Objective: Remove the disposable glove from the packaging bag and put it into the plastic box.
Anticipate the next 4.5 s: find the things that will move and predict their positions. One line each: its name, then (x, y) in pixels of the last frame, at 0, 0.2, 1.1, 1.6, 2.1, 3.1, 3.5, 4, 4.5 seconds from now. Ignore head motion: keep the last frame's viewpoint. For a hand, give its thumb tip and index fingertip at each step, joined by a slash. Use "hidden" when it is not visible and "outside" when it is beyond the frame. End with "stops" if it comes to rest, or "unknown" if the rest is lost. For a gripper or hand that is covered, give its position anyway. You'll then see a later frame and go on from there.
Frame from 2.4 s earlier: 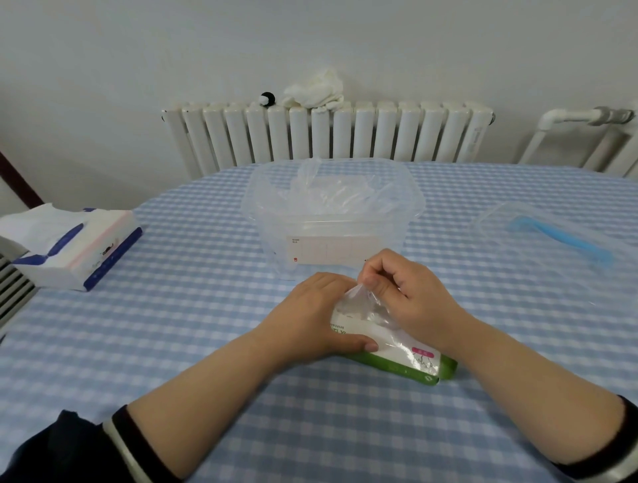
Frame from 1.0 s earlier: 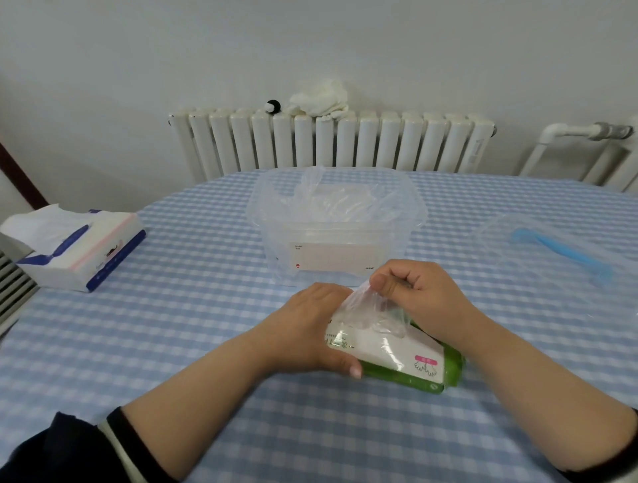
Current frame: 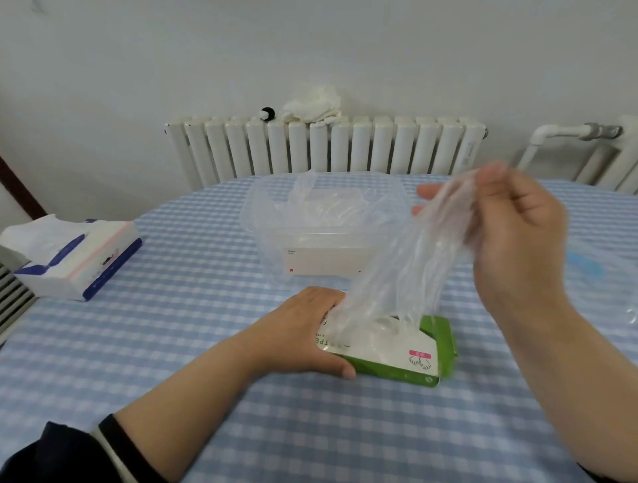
clear disposable glove: (411, 261) (380, 318) (357, 260) (396, 204) (336, 205) (349, 214) stops
left hand: (358, 370)/(355, 310) (362, 326)/(359, 290) (368, 197)/(353, 173) (375, 141)/(387, 121) (287, 199)/(292, 205) (320, 245)/(342, 230) (362, 175)/(369, 174) (365, 369)/(361, 290) (363, 367)/(357, 306)
right hand: (480, 165)/(444, 191) (404, 226)/(393, 248) (388, 257)/(392, 211) (422, 212)/(466, 149) (406, 225)/(430, 179) (380, 260)/(379, 243) (363, 324)/(351, 309) (351, 324)/(349, 327) (339, 305)/(343, 313)

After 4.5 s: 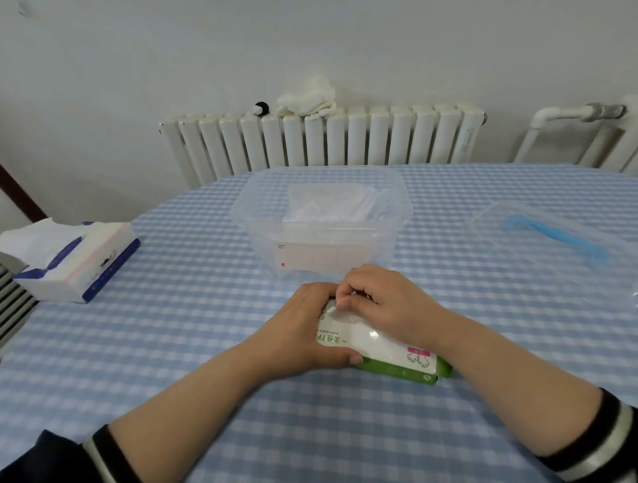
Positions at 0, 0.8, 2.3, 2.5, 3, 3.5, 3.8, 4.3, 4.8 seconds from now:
clear disposable glove: hidden (345, 313) (416, 179) (386, 135) (335, 194) (334, 203) (343, 206) stops
left hand: (361, 360)/(354, 300) (360, 360)/(356, 301) (382, 210)/(390, 213) (345, 150)/(346, 142) (300, 162)/(291, 144) (283, 193)/(285, 168) (293, 208)/(300, 207) (310, 195)/(322, 200) (365, 352)/(349, 289)
right hand: (334, 300)/(339, 307) (338, 304)/(336, 312) (443, 191)/(416, 177) (441, 204)/(426, 198) (439, 198)/(439, 189) (420, 207)/(421, 196) (384, 236)/(383, 235) (352, 322)/(343, 314) (347, 320)/(341, 315)

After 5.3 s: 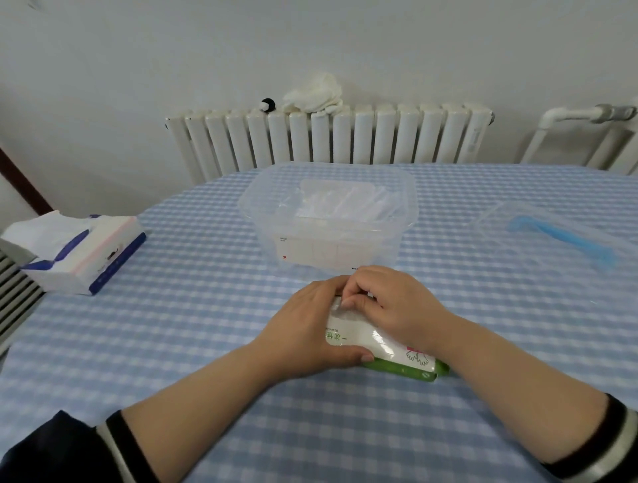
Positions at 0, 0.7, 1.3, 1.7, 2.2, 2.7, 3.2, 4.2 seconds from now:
clear disposable glove: hidden (346, 307) (395, 224) (401, 202) (397, 151) (344, 198) (352, 203) (344, 202)
left hand: (374, 356)/(360, 282) (372, 359)/(351, 273) (368, 357)/(353, 287) (392, 274)/(380, 262) (334, 134)/(334, 121) (305, 176)/(300, 157) (325, 205)/(323, 202) (381, 325)/(370, 267)
right hand: (340, 298)/(346, 304) (338, 303)/(337, 312) (437, 169)/(414, 180) (443, 197)/(394, 193) (441, 209)/(417, 206) (412, 224)/(397, 235) (392, 239)/(378, 246) (351, 311)/(345, 305)

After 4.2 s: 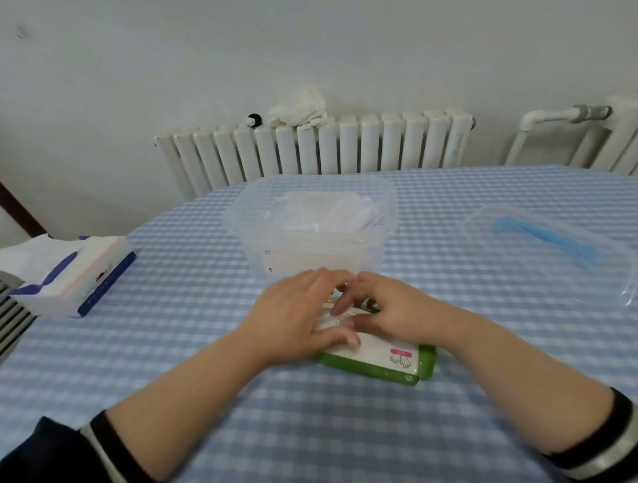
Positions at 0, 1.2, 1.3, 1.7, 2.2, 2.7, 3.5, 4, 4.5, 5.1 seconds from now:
clear disposable glove: hidden (339, 298) (340, 287) (381, 231) (360, 196) (332, 212) (338, 220) (336, 211) stops
left hand: (363, 334)/(352, 276) (361, 360)/(351, 275) (359, 361)/(355, 286) (363, 304)/(361, 274) (317, 177)/(312, 160) (286, 187)/(305, 168) (316, 257)/(323, 232) (319, 175)/(326, 177) (362, 364)/(345, 278) (364, 361)/(349, 281)
right hand: (336, 321)/(330, 315) (361, 254)/(363, 263) (375, 233)/(373, 246) (427, 202)/(412, 201) (434, 210)/(412, 218) (433, 215)/(409, 223) (399, 231)/(384, 244) (333, 313)/(331, 305) (337, 321)/(333, 318) (333, 296)/(339, 303)

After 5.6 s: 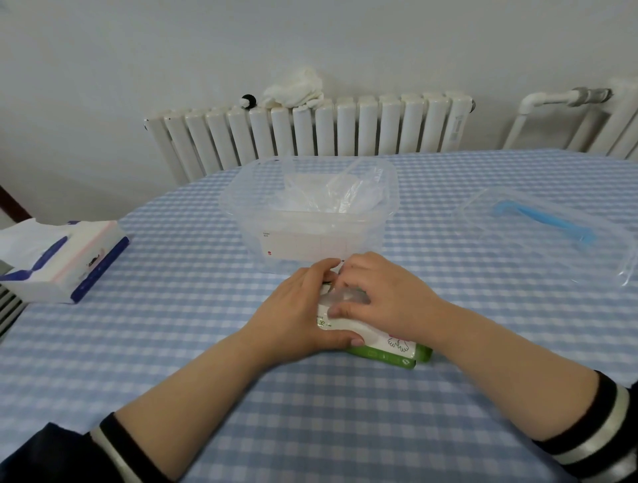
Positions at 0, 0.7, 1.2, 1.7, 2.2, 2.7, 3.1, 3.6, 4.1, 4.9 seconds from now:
clear disposable glove: (345, 296) (367, 248) (423, 168) (369, 136) (338, 178) (356, 187) (337, 192) stops
left hand: (362, 344)/(341, 259) (367, 344)/(349, 271) (398, 237)/(377, 227) (301, 141)/(318, 132) (285, 172)/(282, 161) (324, 225)/(334, 216) (314, 195)/(326, 207) (323, 208)/(337, 195) (363, 339)/(346, 263) (362, 339)/(343, 261)
right hand: (323, 304)/(327, 296) (410, 193)/(390, 211) (418, 187)/(391, 173) (434, 194)/(399, 192) (432, 193)/(396, 201) (433, 198)/(393, 204) (345, 251)/(341, 260) (342, 299)/(330, 289) (336, 295)/(337, 300) (339, 297)/(332, 289)

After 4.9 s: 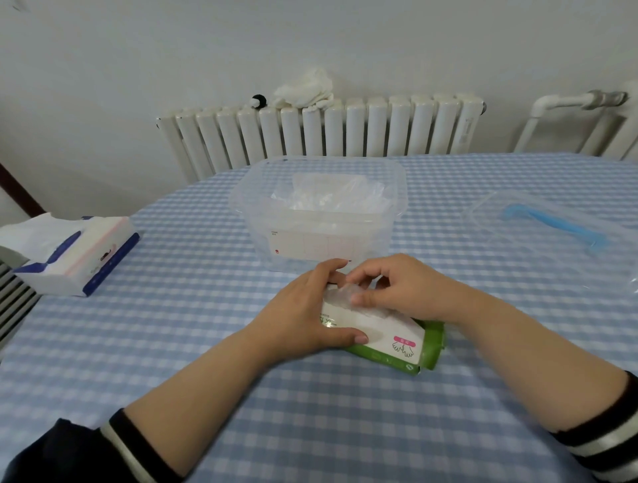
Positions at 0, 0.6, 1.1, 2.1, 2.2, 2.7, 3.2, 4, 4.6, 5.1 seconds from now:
clear disposable glove: (349, 297) (349, 295) (357, 293) (352, 295) (351, 294) (383, 237) (327, 194) (402, 147) (338, 185) (347, 188)
left hand: (367, 339)/(350, 261) (369, 339)/(354, 264) (370, 342)/(352, 261) (371, 338)/(354, 259) (371, 336)/(353, 261) (368, 340)/(360, 277) (398, 248)/(372, 221) (348, 164)/(342, 143) (310, 212)/(300, 182) (323, 209)/(321, 181)
right hand: (346, 296)/(339, 289) (333, 270)/(331, 281) (341, 267)/(351, 276) (343, 263)/(332, 275) (345, 261)/(334, 270) (461, 137)/(428, 162) (431, 199)/(374, 203) (405, 204)/(428, 177) (426, 197)/(445, 167) (414, 200)/(431, 171)

